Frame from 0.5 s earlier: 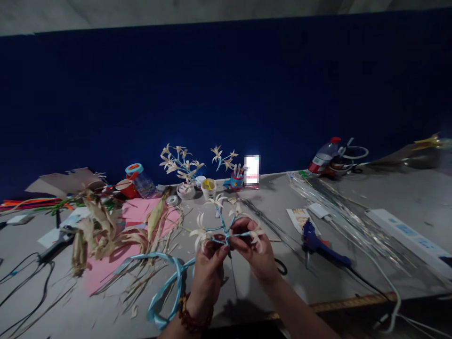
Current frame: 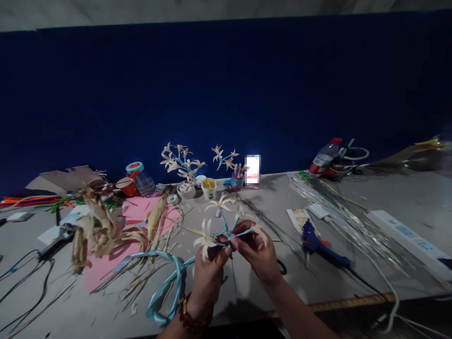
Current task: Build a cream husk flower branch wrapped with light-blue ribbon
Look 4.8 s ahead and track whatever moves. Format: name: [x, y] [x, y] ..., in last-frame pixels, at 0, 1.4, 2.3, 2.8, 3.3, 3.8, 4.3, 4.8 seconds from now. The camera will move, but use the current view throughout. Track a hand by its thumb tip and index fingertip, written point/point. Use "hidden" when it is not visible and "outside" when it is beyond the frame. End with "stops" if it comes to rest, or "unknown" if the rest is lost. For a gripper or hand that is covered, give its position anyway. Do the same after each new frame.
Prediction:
left hand: [228, 247]/[223, 241] [226, 243]/[221, 238] [225, 241]/[221, 236] [221, 236]/[220, 236] [220, 240]/[220, 238] [222, 241]/[221, 239] [222, 241]/[219, 239] [226, 241]/[222, 239]
right hand: [232, 236]/[236, 234] [232, 241]/[237, 238] [230, 241]/[233, 237] [233, 247]/[233, 245] [227, 253]/[227, 255] [229, 253]/[228, 255] [231, 249]/[231, 249] [235, 239]/[237, 238]

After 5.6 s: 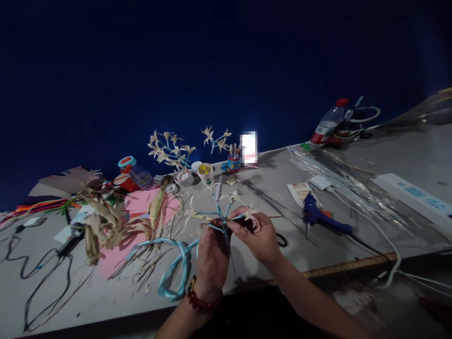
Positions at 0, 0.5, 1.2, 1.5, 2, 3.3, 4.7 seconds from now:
left hand: [209, 228]/[214, 226] [222, 233]/[218, 223] [217, 233]/[216, 222] [216, 233]/[215, 222] [218, 231]/[215, 222] [219, 230]/[216, 224] [229, 225]/[224, 224]
right hand: [230, 221]/[230, 221] [231, 222]/[232, 220] [229, 222]/[230, 222] [229, 222]/[230, 222] [226, 223]/[231, 223] [227, 222]/[228, 221] [232, 233]/[235, 226]

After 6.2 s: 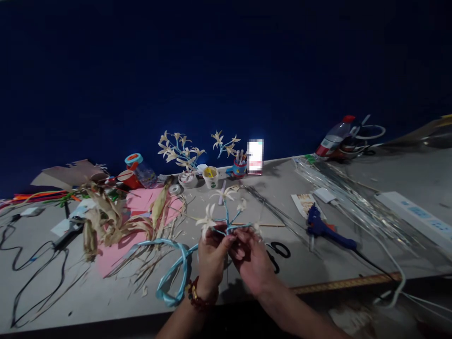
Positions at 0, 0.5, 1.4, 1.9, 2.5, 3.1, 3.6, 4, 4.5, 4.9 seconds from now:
cream husk flower branch with light-blue wrapped stems: [228, 225] [219, 221] [226, 224] [219, 220] [220, 221] [225, 221] [229, 222] [226, 223] stops
left hand: [232, 234]/[224, 227] [221, 234]/[213, 228] [228, 234]/[220, 229] [224, 229]/[215, 228] [224, 232]/[216, 229] [228, 229]/[219, 227] [226, 233]/[225, 230] [228, 234]/[224, 231] [229, 236]/[229, 232] [228, 235]/[228, 236]

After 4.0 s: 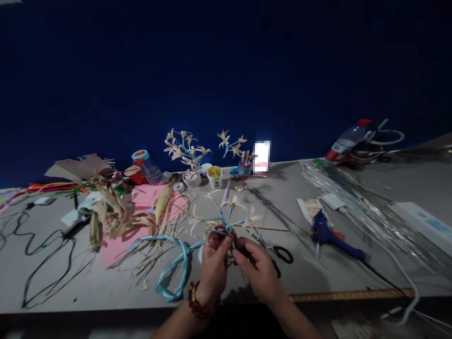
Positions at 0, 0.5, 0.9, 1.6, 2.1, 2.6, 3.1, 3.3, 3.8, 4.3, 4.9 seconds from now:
cream husk flower branch with light-blue wrapped stems: [228, 224] [230, 225] [228, 224] [224, 220] [209, 214] [219, 208] [257, 174] [239, 179] [238, 175] [307, 155] [249, 164]
left hand: [230, 235]/[226, 232] [231, 238]/[231, 233] [230, 236]/[229, 237] [226, 235]/[225, 233] [213, 224]/[212, 225] [221, 226]/[218, 225] [201, 216]/[201, 223] [214, 208]/[210, 190] [229, 202]/[230, 207] [156, 216]/[161, 216] [231, 208]/[234, 210]
right hand: [234, 250]/[230, 249] [235, 245]/[233, 248] [234, 244]/[234, 249] [229, 240]/[227, 241] [223, 244]/[221, 247] [224, 242]/[223, 241] [253, 203]/[253, 203] [242, 208]/[241, 209] [240, 209]/[238, 211] [293, 189]/[293, 188] [241, 188]/[239, 189]

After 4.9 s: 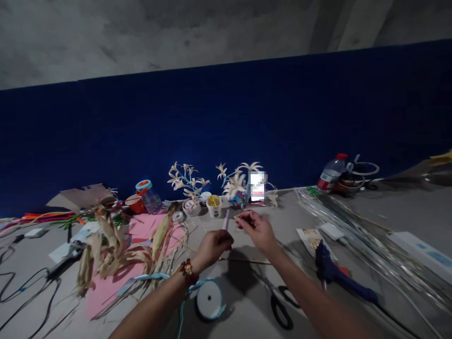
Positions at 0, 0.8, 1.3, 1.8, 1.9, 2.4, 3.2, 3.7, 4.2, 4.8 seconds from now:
cream husk flower branch with light-blue wrapped stems: [244, 196] [232, 190] [232, 194] [229, 193] [228, 191] [225, 192] [223, 190] stops
left hand: [230, 240]/[233, 243] [215, 208]/[217, 207] [219, 210]/[217, 203] [219, 209]/[217, 203] [218, 209]/[217, 205] [218, 209]/[217, 205] [219, 210]/[217, 203] [215, 210]/[215, 208] [234, 254]/[238, 252] [228, 289]/[229, 294]
right hand: [239, 219]/[237, 220] [226, 201]/[226, 203] [225, 204]/[226, 198] [223, 204]/[223, 198] [222, 204]/[222, 198] [220, 205]/[221, 198] [222, 206]/[222, 199] [233, 210]/[233, 205] [239, 253]/[240, 258] [245, 299]/[228, 297]

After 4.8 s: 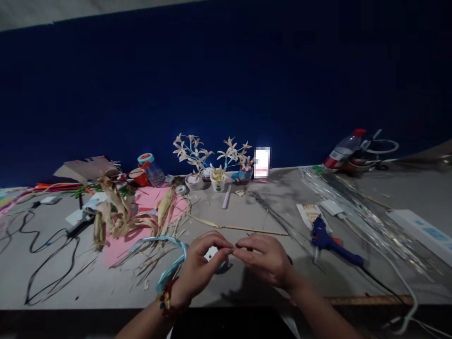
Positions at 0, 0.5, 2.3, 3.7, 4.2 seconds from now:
left hand: [229, 249]/[230, 253] [213, 240]/[215, 250] [236, 252]/[234, 233] [212, 248]/[213, 230] [242, 234]/[240, 228]
right hand: [245, 258]/[229, 256] [245, 262]/[227, 257] [214, 250]/[211, 228] [273, 267]/[260, 258] [265, 230]/[262, 232]

